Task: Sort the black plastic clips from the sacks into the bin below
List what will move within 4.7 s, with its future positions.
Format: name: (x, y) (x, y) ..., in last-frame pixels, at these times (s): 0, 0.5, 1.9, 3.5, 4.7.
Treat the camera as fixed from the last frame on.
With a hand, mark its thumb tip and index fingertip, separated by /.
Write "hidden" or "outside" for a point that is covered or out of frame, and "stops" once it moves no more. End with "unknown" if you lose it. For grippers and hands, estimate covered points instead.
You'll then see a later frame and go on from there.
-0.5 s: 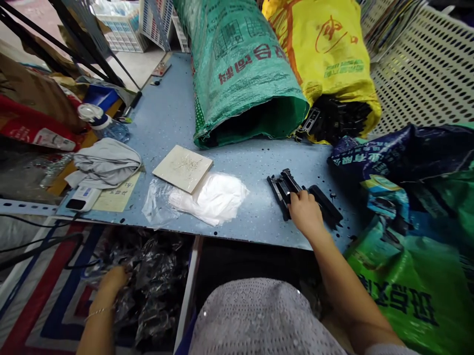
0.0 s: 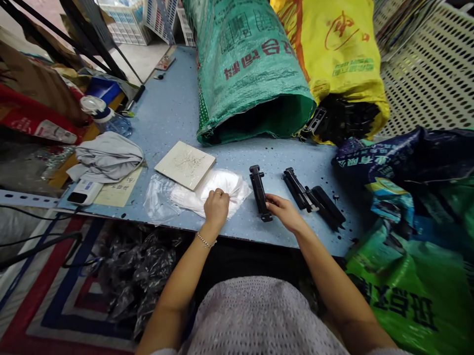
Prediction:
bunch of black plastic clips: (260, 193) (234, 183) (232, 183) hidden hidden
bunch of black plastic clips: (298, 189) (298, 189) (298, 189) (293, 187) (235, 208)
left hand: (230, 197)/(230, 198) (219, 195)/(216, 195) (223, 196)/(216, 194) unknown
right hand: (265, 203)/(260, 195) (236, 196)/(233, 194) (237, 197)/(233, 196) (302, 201)/(303, 196) (248, 216)/(243, 219)

